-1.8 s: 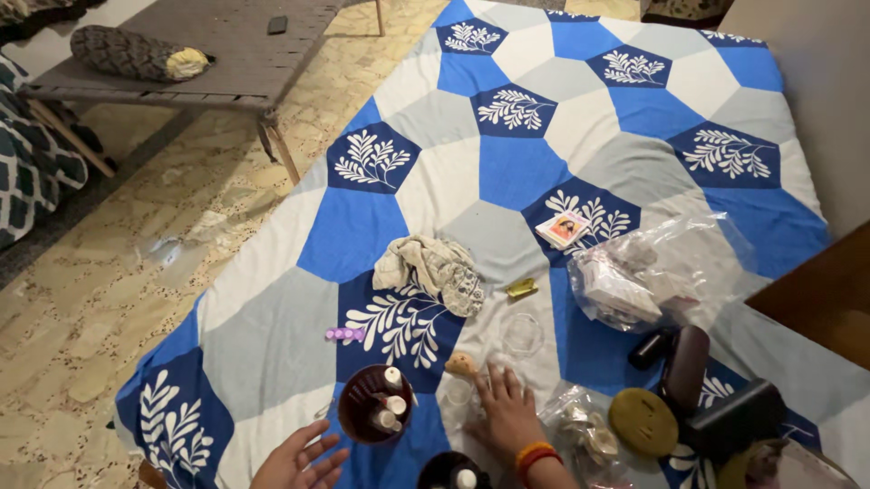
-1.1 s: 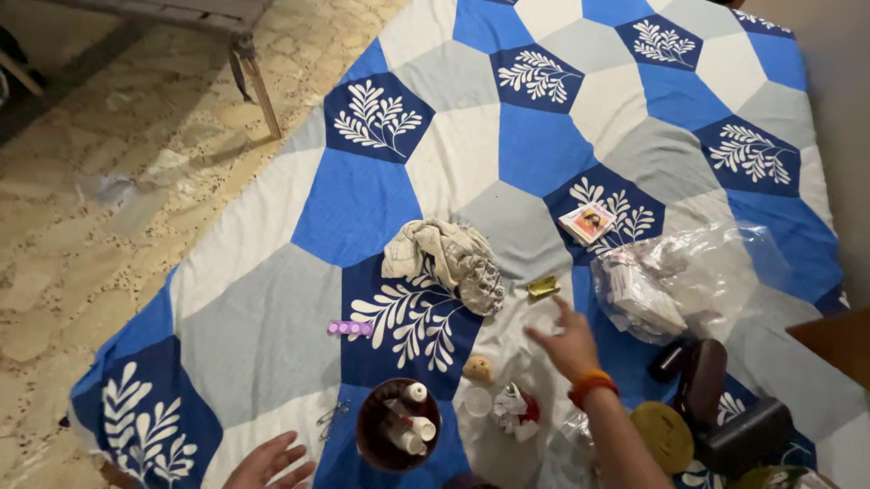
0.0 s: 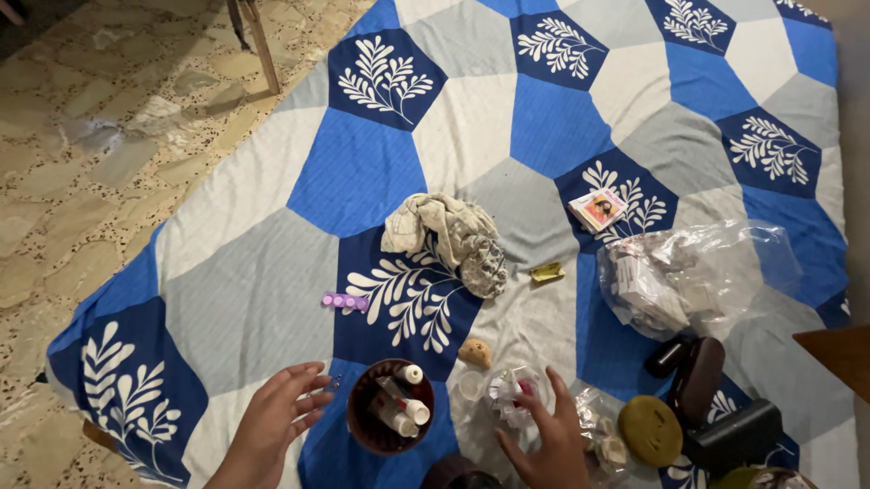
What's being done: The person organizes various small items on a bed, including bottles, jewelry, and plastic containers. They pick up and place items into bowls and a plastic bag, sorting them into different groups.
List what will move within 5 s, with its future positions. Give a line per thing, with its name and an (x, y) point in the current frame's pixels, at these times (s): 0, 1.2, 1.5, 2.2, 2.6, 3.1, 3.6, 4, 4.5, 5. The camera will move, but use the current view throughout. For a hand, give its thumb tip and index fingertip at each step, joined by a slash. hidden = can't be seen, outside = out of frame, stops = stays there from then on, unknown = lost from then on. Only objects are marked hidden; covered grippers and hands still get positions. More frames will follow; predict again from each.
clear plastic container base with label: (517, 397) (523, 404) (537, 405) (507, 350) (492, 379) (348, 426) (209, 428) (178, 412) (174, 381) (226, 384)
clear octagonal plastic lid: (519, 388) (537, 402) (591, 417) (637, 404) (571, 414) (438, 473) (76, 473) (59, 434) (42, 399) (119, 401)
left hand: (304, 374)/(319, 372) (530, 372)/(543, 378) (546, 442)/(552, 383) (490, 320)/(521, 339) (466, 359)/(498, 394) (281, 410)/(332, 419) (147, 385)/(222, 406) (97, 375)/(176, 389) (92, 344)/(171, 375) (137, 341)/(190, 384)
right hand: (499, 431)/(517, 393) (548, 394)/(553, 365) (598, 409)/(592, 396) (634, 393)/(638, 361) (567, 407)/(567, 363) (427, 460)/(445, 368) outside/(162, 379) (28, 465)/(115, 349) outside/(66, 315) (92, 459)/(159, 333)

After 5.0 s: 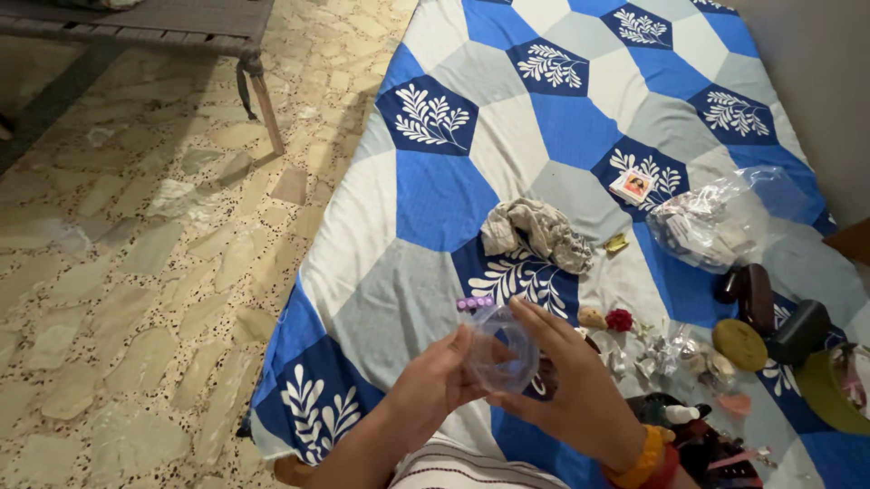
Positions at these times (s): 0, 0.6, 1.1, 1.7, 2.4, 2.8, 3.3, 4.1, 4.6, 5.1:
clear plastic container base with label: (496, 353) (518, 361) (532, 363) (545, 368) (553, 357) (544, 361) (564, 375) (551, 384) (546, 400) (531, 418)
clear octagonal plastic lid: (504, 352) (526, 358) (544, 367) (557, 372) (559, 359) (551, 361) (569, 375) (558, 389) (551, 403) (534, 423)
left hand: (459, 324)/(502, 346) (482, 353)/(519, 369) (517, 384)/(525, 374) (525, 396)/(535, 376) (527, 380)/(528, 353) (509, 373)/(522, 358) (534, 395)/(540, 374) (517, 396)/(525, 393) (509, 399)/(521, 404) (503, 405)/(500, 419)
right hand: (496, 399)/(513, 299) (524, 403)/(539, 321) (549, 404)/(553, 317) (565, 413)/(578, 325) (555, 391)/(587, 314) (575, 402)/(608, 332) (605, 378)/(631, 349) (585, 377)/(590, 357) (580, 388)/(583, 359) (577, 401)/(577, 367)

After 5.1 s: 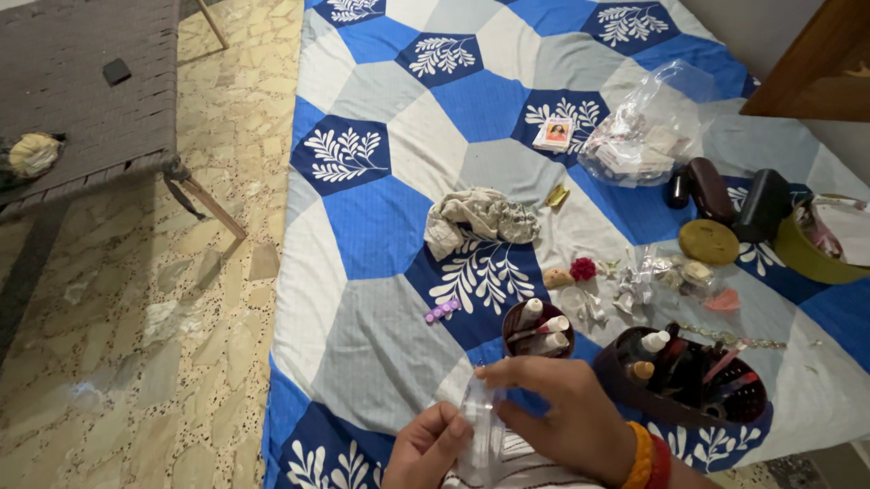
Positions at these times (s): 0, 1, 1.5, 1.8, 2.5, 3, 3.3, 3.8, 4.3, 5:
clear plastic container base with label: (476, 431) (491, 429) (484, 416) (471, 422) (447, 441) (366, 406) (345, 423) (380, 445) (393, 431) (394, 421)
clear octagonal plastic lid: (489, 431) (491, 433) (480, 423) (462, 424) (432, 442) (461, 414) (431, 406) (392, 400) stops
bunch of metal safety pins: hidden (467, 372) (467, 372) (467, 372) (467, 372) (467, 372) (467, 380) (467, 394) (433, 400) (400, 428)
left hand: (459, 422)/(463, 435) (496, 413)/(482, 433) (436, 393)/(446, 420) (481, 408)/(496, 419) (428, 396)/(460, 421) (327, 403)/(358, 404) (305, 418)/(323, 422) (348, 443)/(371, 437) (371, 424)/(395, 411) (371, 421)/(395, 404)
right hand: (499, 405)/(485, 372) (499, 418)/(513, 388) (500, 393)/(511, 368) (484, 406)/(489, 377) (469, 419)/(468, 382) (500, 380)/(507, 355) (451, 405)/(450, 384) (478, 393)/(474, 389) (449, 409)/(444, 393) (419, 427)/(415, 415)

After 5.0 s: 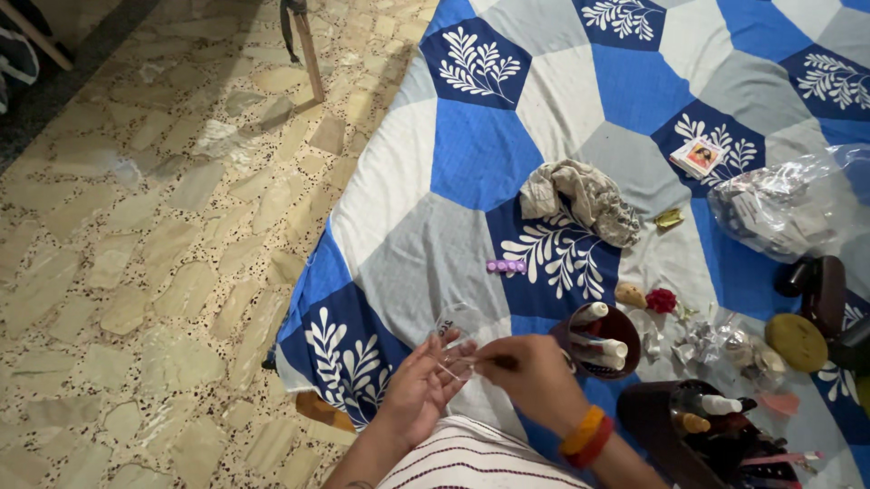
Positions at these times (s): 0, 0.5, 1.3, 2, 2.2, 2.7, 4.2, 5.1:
clear plastic container base with label: (453, 350) (420, 347) (416, 357) stops
clear octagonal plastic lid: (464, 327) (464, 327) (518, 321) (526, 323) (523, 322) (524, 318) (531, 322) (533, 325)
bunch of metal safety pins: (465, 360) (520, 347) (538, 324) (519, 335) (521, 335) (517, 332) (522, 344) (537, 338)
left hand: (430, 340)/(454, 336) (438, 338)/(407, 306) (488, 297)/(522, 297) (493, 309)/(526, 305) (490, 309)/(523, 307) (488, 301)/(523, 302) (496, 320)/(532, 320) (498, 321)/(537, 323)
right hand: (483, 368)/(481, 356) (537, 362)/(534, 358) (558, 341)/(561, 328) (536, 350)/(536, 337) (548, 347)/(552, 339) (549, 352)/(555, 342) (540, 363)/(543, 355) (558, 351)/(560, 341)

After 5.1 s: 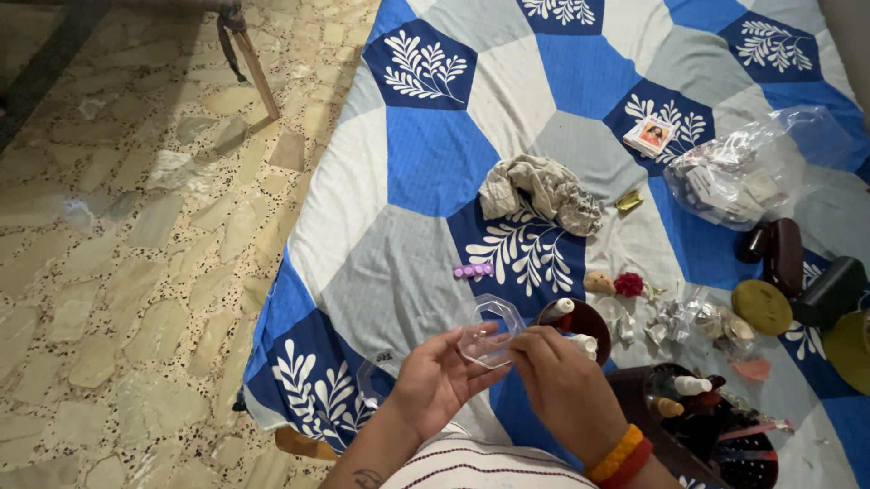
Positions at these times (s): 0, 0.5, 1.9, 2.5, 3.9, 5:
clear octagonal plastic lid: (491, 331) (495, 337) (486, 347) (444, 333) (442, 342) (449, 352)
bunch of metal safety pins: (492, 348) (502, 342) hidden hidden (472, 393) (470, 336)
left hand: (456, 331)/(497, 327) (461, 335)/(502, 330) (454, 352)/(478, 340) (415, 338)/(437, 322) (422, 355)/(433, 323) (410, 331)/(429, 358)
right hand: (514, 358)/(515, 347) (531, 349)/(529, 334) (484, 398)/(475, 382) (532, 353)/(535, 345) (485, 403)/(480, 397) (484, 336)/(485, 346)

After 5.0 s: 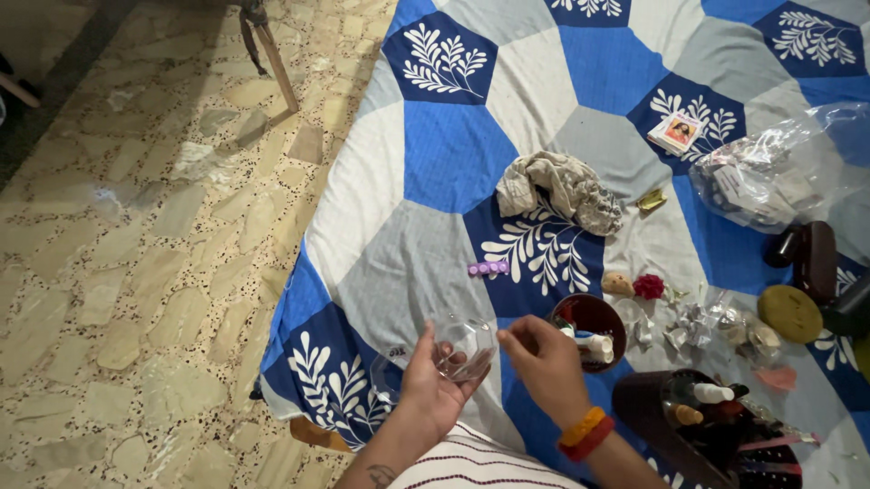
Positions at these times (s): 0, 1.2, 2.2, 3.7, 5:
clear plastic container base with label: (391, 371) (395, 352) (420, 368) (495, 351) (458, 319)
clear octagonal plastic lid: (464, 349) (444, 347) (462, 365) (502, 363) (455, 330)
bunch of metal safety pins: (484, 334) (435, 356) (452, 373) hidden hidden
left hand: (424, 327)/(443, 355) (378, 337)/(385, 334) (429, 371)/(430, 371) (486, 362)/(472, 335) (421, 329)/(445, 330)
right hand: (499, 334)/(500, 345) (471, 358)/(468, 326) (490, 373)/(488, 362) (513, 373)/(502, 353) (582, 365)/(549, 376)

